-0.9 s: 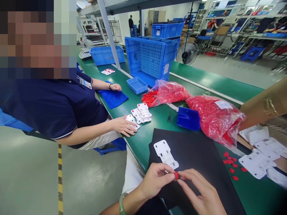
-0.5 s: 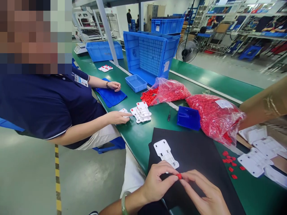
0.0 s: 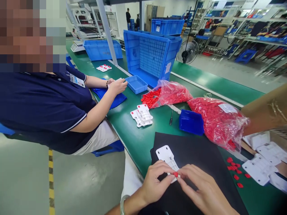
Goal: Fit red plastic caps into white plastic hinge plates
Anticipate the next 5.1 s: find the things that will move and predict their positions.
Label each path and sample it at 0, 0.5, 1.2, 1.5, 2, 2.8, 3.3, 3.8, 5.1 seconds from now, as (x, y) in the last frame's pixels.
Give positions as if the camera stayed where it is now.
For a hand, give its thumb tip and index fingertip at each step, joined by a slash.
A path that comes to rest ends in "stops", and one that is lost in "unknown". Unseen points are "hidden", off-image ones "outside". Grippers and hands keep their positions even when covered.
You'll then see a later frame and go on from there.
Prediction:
white plastic hinge plate: (168, 161) (168, 161) (168, 161) (169, 167) (168, 168) (169, 176) (167, 178) (171, 185) (172, 186)
red plastic cap: (176, 174) (192, 126) (190, 126) (190, 122) (182, 146) (171, 167) (168, 170) (169, 180) (164, 178)
left hand: (174, 180)/(178, 179) (165, 180)/(159, 150) (169, 185)/(163, 151) (167, 178)/(160, 150) (162, 160)/(165, 160) (169, 174)/(173, 166) (169, 175)/(171, 171) (166, 183)/(169, 180) (162, 179)/(164, 177)
right hand: (179, 183)/(178, 186) (193, 124)/(194, 126) (190, 125)/(192, 127) (191, 123)/(193, 125) (184, 148)/(185, 148) (173, 173)/(173, 174) (173, 177)/(170, 178) (171, 182)/(169, 181) (169, 178)/(166, 182)

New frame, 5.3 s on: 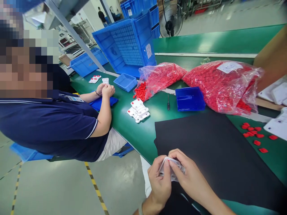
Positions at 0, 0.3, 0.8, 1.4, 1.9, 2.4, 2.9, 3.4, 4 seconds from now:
white plastic hinge plate: (172, 168) (178, 155) (186, 160) (192, 155) (189, 152) (191, 150) (180, 143) (184, 157) (184, 153)
red plastic cap: (172, 154) (179, 145) (196, 160) (195, 156) (194, 153) (196, 154) (193, 162) (187, 163) (181, 164)
left hand: (166, 161)/(168, 159) (172, 152)/(171, 146) (184, 161)/(187, 162) (188, 158)/(190, 158) (185, 154)/(188, 156) (188, 147)/(190, 142) (174, 136)/(176, 122) (185, 158)/(192, 136) (169, 129)/(187, 136)
right hand: (170, 159)/(169, 164) (181, 147)/(178, 147) (199, 162)/(194, 157) (198, 152)/(194, 149) (197, 152)/(192, 148) (197, 152)/(196, 154) (194, 160)/(188, 154) (190, 174)/(181, 164) (201, 163)/(195, 153)

